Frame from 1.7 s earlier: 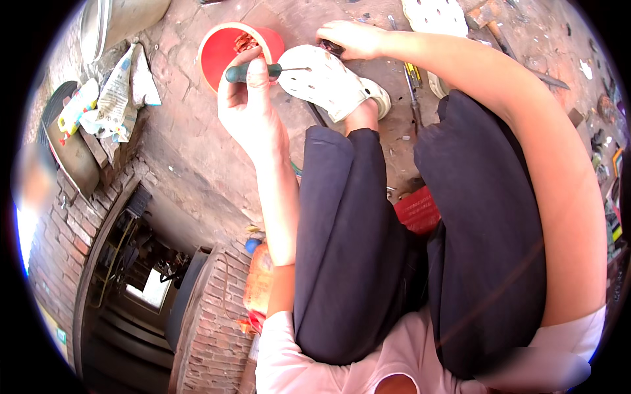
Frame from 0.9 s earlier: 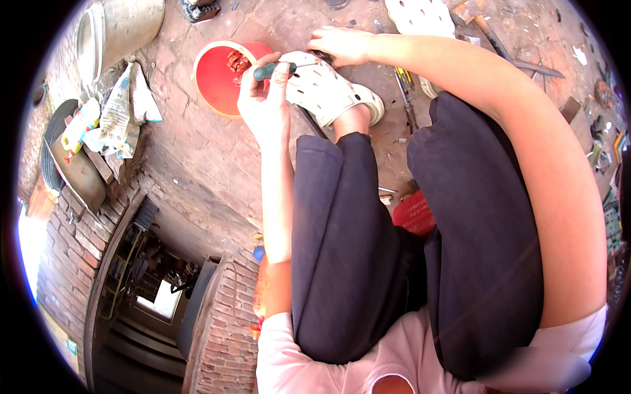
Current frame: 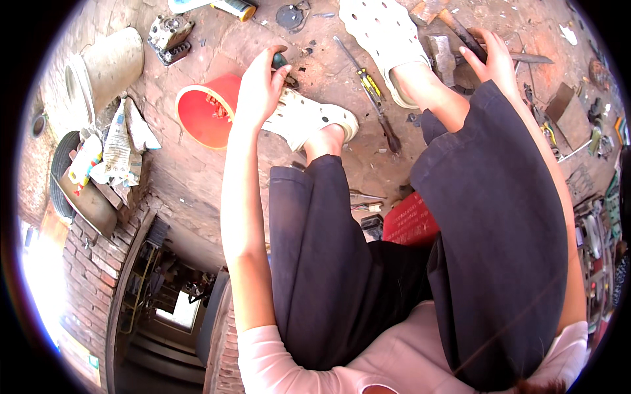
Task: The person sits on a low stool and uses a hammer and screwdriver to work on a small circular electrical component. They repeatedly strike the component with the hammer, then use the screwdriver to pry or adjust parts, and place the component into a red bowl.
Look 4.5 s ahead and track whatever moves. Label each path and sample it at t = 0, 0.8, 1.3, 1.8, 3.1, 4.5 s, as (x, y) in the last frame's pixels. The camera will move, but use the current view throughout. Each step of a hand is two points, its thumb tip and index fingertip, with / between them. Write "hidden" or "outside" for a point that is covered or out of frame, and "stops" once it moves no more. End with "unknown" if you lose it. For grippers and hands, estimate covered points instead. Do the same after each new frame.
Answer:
green-handled screwdriver: (281, 64) (279, 59) (278, 60) (284, 58) (282, 78) (279, 63)
hammer with dark handle: (465, 35) (464, 34) (465, 34) (475, 51) (311, 62) (479, 39)
left hand: (286, 66)/(281, 48) (286, 62)/(281, 42) (289, 64)/(282, 50) (294, 66)/(286, 53) (284, 88)/(279, 74) (286, 62)/(277, 54)
right hand: (465, 46)/(472, 30) (463, 44)/(472, 35) (464, 45)/(475, 41) (475, 37)/(475, 69) (329, 66)/(366, 60) (489, 55)/(506, 79)

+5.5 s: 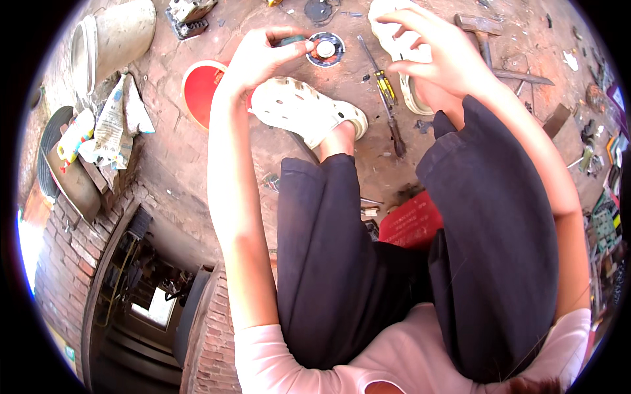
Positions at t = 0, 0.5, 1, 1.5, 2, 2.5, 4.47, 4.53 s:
green-handled screwdriver: (290, 41) (281, 59) (208, 79) (212, 83) (242, 86) (292, 49) (275, 60) (279, 55)
hammer with dark handle: (484, 47) (484, 47) (484, 47) (484, 47) (484, 47) (484, 47) (484, 47) (498, 56)
small circular electrical component: (325, 49) (313, 70) (301, 66) (302, 69) stops
left hand: (306, 49)/(307, 38) (297, 60)/(298, 56) (215, 72)/(220, 60) (216, 78)/(223, 65) (233, 71)/(239, 59) (308, 54)/(303, 42) (280, 56)/(281, 54) (282, 56)/(283, 54)
right hand: (393, 61)/(381, 23) (329, 84)/(306, 51) (308, 77)/(304, 53) (312, 79)/(296, 61) (317, 75)/(294, 60) (335, 49)/(326, 32) (469, 68)/(485, 56) (442, 54)/(455, 38)

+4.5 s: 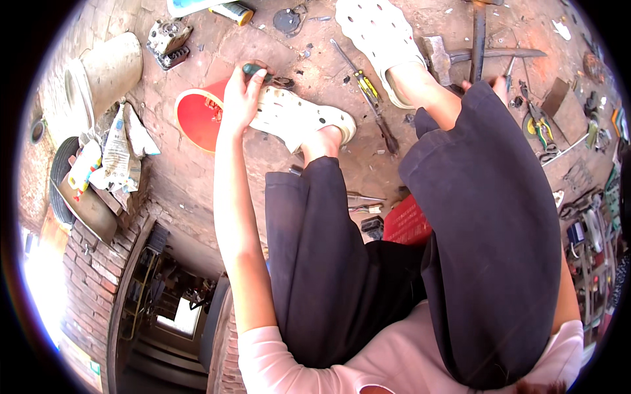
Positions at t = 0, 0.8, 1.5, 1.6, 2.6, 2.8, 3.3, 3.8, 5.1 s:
green-handled screwdriver: (257, 72) (263, 78) (277, 76) (276, 76) (271, 86) (263, 89) (258, 86) (250, 83) hidden
hammer with dark handle: (478, 35) (478, 28) (318, 46) (300, 61) (304, 67) (317, 69) (300, 74) (331, 33) (473, 42)
left hand: (260, 73)/(261, 70) (277, 81)/(271, 73) (287, 80)/(281, 71) (287, 81)/(278, 73) (281, 89)/(277, 80) (283, 89)/(274, 78) (283, 93)/(268, 90) (260, 85)/(255, 74) (277, 77)/(262, 78)
right hand: (420, 43)/(431, 24) (454, 24)/(447, 42) (359, 65)/(378, 65) (340, 71)/(368, 69) (337, 78)/(369, 74) (350, 74)/(385, 74) (333, 78)/(363, 71) (362, 49)/(386, 48) (478, 68)/(495, 75)

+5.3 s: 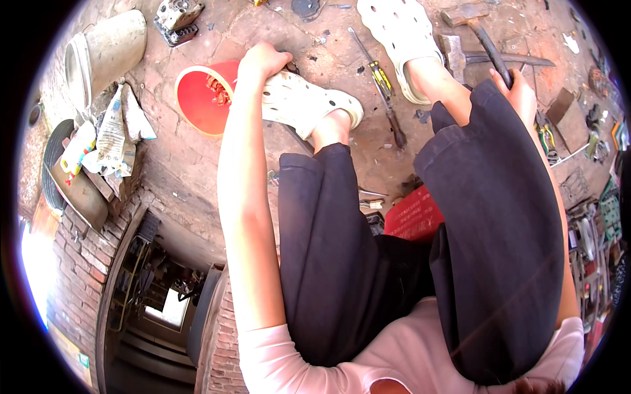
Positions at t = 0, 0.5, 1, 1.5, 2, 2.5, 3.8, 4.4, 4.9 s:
green-handled screwdriver: hidden (277, 46) (272, 35) (272, 39) (260, 45) hidden (268, 49) (272, 45) (271, 34)
left hand: (287, 57)/(270, 58) (276, 52)/(264, 45) (281, 45)/(274, 24) (277, 45)/(272, 33) (262, 42)/(257, 37) (288, 57)/(267, 57) (279, 52)/(261, 59) (280, 51)/(259, 54) (287, 32)/(274, 30)
right hand: (492, 70)/(507, 80) (489, 71)/(504, 81) (484, 72)/(498, 82) (483, 73)/(496, 84) (483, 72)/(495, 79) stops

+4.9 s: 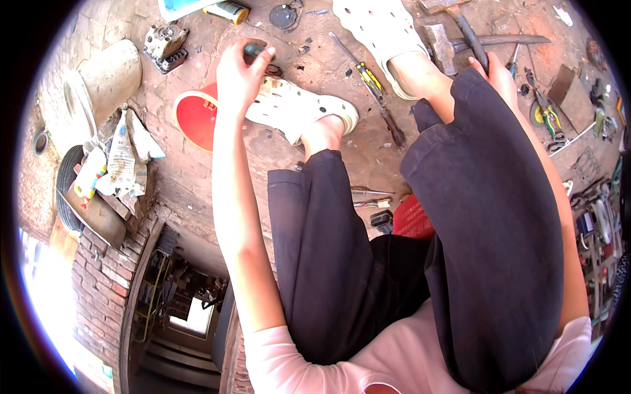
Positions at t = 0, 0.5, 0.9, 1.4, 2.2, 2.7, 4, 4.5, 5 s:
green-handled screwdriver: (254, 51) (258, 58) (259, 56) (257, 72) (255, 71) (265, 69) hidden (256, 72) (278, 88)
hammer with dark handle: (469, 34) (470, 35) (468, 35) (470, 36) (468, 32) (478, 29) (306, 62) outside (379, 14)
left hand: (268, 47)/(257, 46) (275, 55)/(255, 53) (271, 56)/(255, 50) (264, 75)/(254, 65) (266, 73)/(261, 65) (273, 73)/(272, 65) (280, 80)/(278, 69) (266, 73)/(259, 64) (278, 84)/(276, 73)
right hand: (471, 59)/(486, 65) (471, 60)/(485, 66) (470, 60)/(484, 67) (471, 60)/(485, 65) (469, 53)/(481, 68) (480, 49)/(493, 72) (327, 62)/(370, 71) (385, 24)/(416, 29) (384, 36)/(411, 38)

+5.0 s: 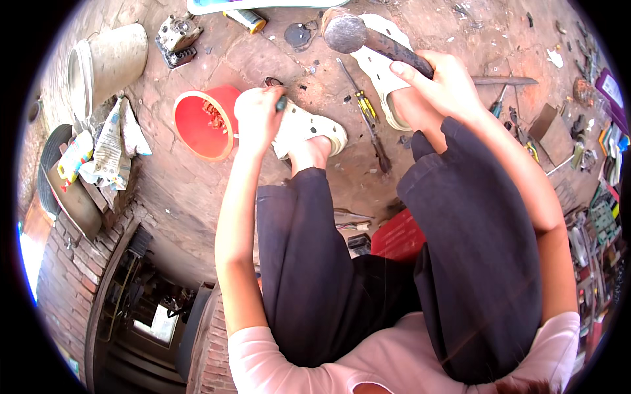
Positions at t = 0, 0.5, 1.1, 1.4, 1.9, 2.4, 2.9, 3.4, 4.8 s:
green-handled screwdriver: (280, 102) (266, 76) (261, 67) (259, 62) (255, 54) (259, 74) (268, 73) (256, 73) (279, 89)
hammer with dark handle: (390, 48) (398, 47) (399, 48) (401, 48) (398, 50) (397, 51) (395, 52) (394, 52) (314, 72)
left hand: (281, 99)/(281, 88) (273, 80)/(255, 78) (274, 78)/(256, 80) (273, 77)/(253, 78) (266, 59)/(254, 48) (271, 78)/(266, 65) (279, 78)/(271, 68) (271, 76)/(263, 67) (295, 87)/(281, 81)
right hand: (393, 70)/(413, 74) (398, 69)/(414, 76) (400, 73)/(413, 75) (401, 72)/(413, 75) (399, 75)/(412, 74) (397, 76)/(413, 76) (396, 77)/(414, 76) (396, 78)/(414, 76) (332, 77)/(366, 79)

